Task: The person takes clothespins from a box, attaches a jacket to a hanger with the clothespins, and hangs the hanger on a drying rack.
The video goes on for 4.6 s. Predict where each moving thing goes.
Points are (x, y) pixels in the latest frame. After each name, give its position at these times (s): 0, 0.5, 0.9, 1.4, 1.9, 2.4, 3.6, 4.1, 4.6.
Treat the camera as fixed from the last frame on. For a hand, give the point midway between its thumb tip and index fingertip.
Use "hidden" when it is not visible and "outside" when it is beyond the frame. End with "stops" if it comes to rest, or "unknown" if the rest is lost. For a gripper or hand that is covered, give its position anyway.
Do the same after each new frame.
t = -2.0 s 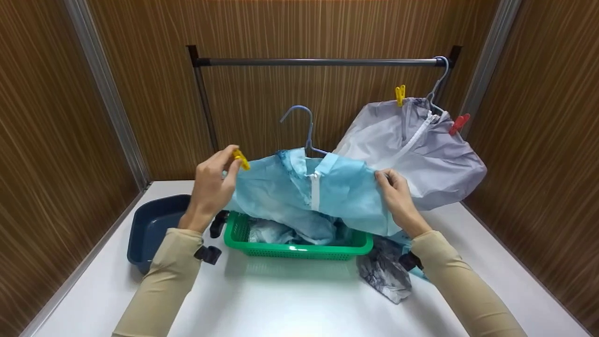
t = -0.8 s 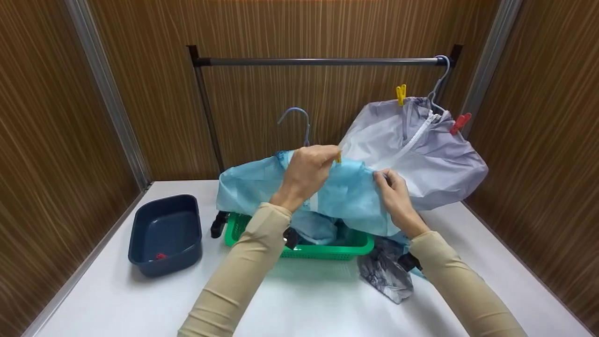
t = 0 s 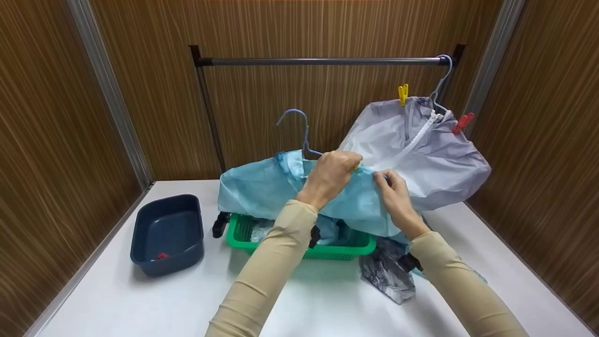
blue wire hanger: (305, 143) (304, 143) (307, 141) (313, 138) (313, 138) (318, 134) stops
yellow clothespin: (357, 165) (361, 160) (365, 156) stops
red clothespin: (163, 256) (163, 256) (163, 256) (163, 256) (163, 256) (163, 256) hidden hidden (174, 245)
left hand: (357, 165) (363, 160) (356, 154) (318, 167) (269, 180) (236, 188) (182, 240) (174, 239) (173, 237)

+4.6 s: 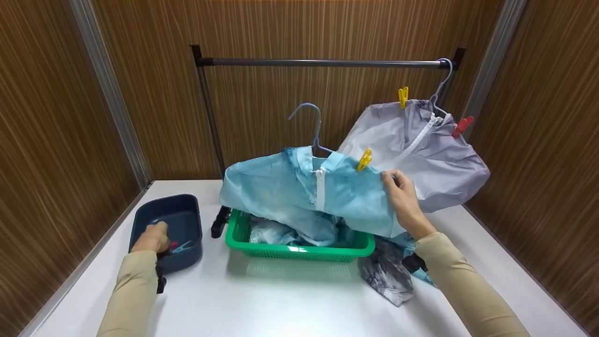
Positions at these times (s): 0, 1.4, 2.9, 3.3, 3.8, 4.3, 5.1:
light blue jacket: (321, 197) (321, 197) (322, 196) (322, 196) (322, 196) (322, 196) (334, 182)
blue wire hanger: (316, 137) (318, 137) (320, 134) (319, 134) (317, 136) (317, 137) (343, 114)
yellow clothespin: (364, 160) (364, 160) (364, 160) (364, 160) (364, 160) (364, 160) (388, 145)
red clothespin: (172, 246) hidden (220, 163) (245, 153) (267, 152) (272, 153) (297, 124)
left hand: (171, 238) (176, 222) (223, 159) (249, 150) (271, 148) (278, 148) (266, 177)
right hand: (387, 173) (387, 174) (391, 172) (390, 172) (389, 172) (390, 172) (408, 165)

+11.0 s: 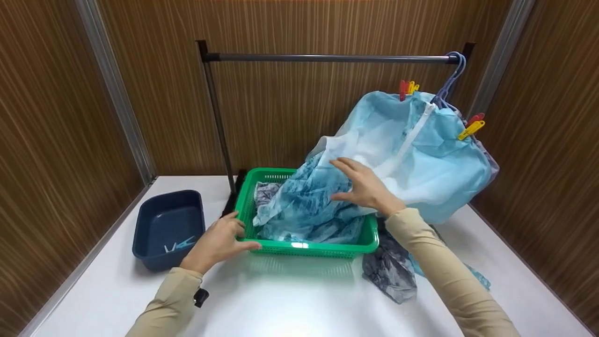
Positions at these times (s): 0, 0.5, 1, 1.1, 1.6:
right hand: (335, 177) (307, 194) (310, 201) (315, 198) (324, 176)

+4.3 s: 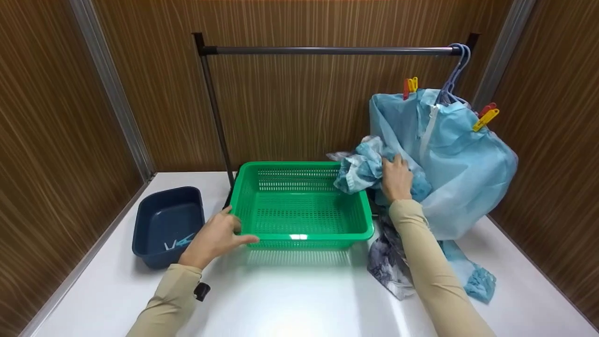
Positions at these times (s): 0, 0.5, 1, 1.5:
right hand: (389, 163) (364, 169) (374, 181) (365, 174)

